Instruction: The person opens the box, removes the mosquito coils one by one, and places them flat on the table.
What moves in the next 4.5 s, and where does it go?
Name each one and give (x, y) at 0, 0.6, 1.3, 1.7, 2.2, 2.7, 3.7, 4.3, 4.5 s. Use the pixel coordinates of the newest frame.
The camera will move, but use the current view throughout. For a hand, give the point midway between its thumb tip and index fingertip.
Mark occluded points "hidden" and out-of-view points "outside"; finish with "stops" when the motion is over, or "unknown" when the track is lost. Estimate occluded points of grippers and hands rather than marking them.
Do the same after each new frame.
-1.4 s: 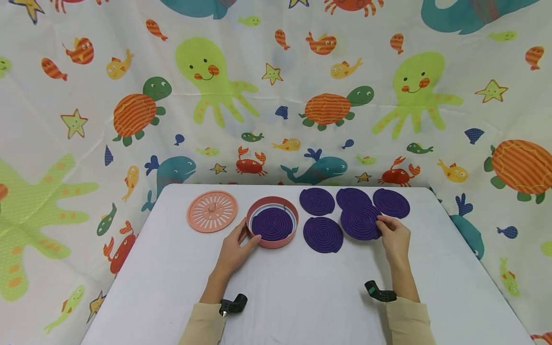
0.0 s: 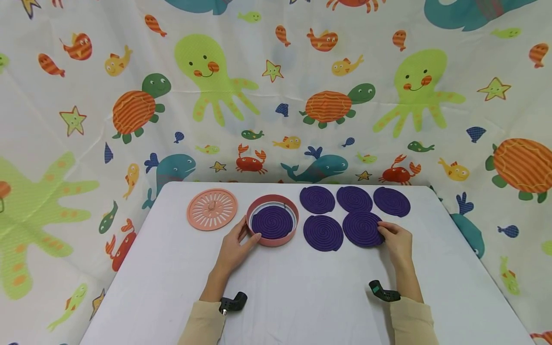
right hand: (376, 226) (377, 229) (377, 231) (380, 232) (380, 232) (380, 230) (374, 217) (371, 210) (368, 208)

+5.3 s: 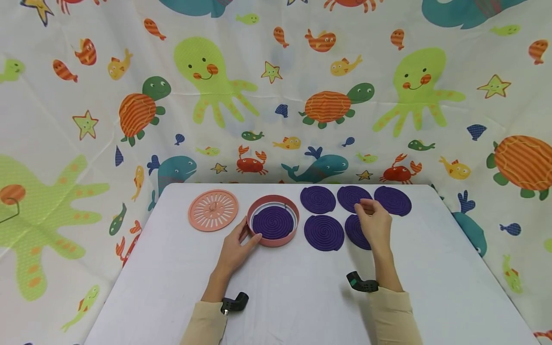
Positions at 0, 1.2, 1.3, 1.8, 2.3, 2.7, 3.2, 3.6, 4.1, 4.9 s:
right hand: (356, 203) (329, 201) (326, 202) (312, 201) (302, 203) (295, 203) (287, 205) (281, 206) (277, 207) (272, 209)

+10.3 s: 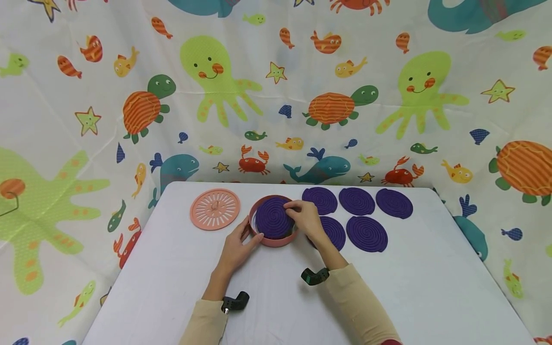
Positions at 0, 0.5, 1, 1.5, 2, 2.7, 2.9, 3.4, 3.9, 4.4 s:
purple spiral mosquito coil: (275, 218) (278, 213) (284, 212) (292, 211) (299, 211) (310, 215) (312, 215) (323, 215) (333, 214) (345, 215)
right hand: (280, 210) (285, 207) (292, 206) (300, 206) (308, 206) (319, 210) (322, 211) (333, 211) (344, 211) (357, 213)

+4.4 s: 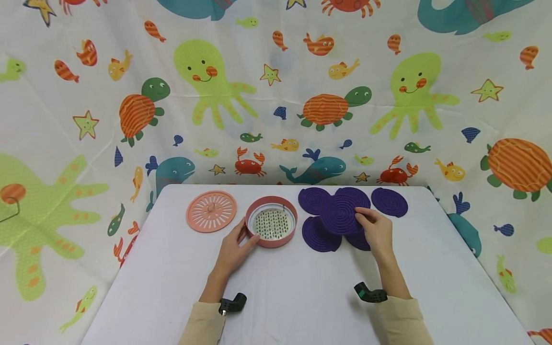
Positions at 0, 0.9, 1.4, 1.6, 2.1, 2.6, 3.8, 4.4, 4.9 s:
purple spiral mosquito coil: (341, 215) (364, 212) (378, 211) (383, 211) (392, 214) (397, 220) (405, 230) stops
right hand: (352, 212) (378, 211) (392, 211) (397, 212) (404, 216) (408, 221) (418, 231) (419, 234) (421, 236)

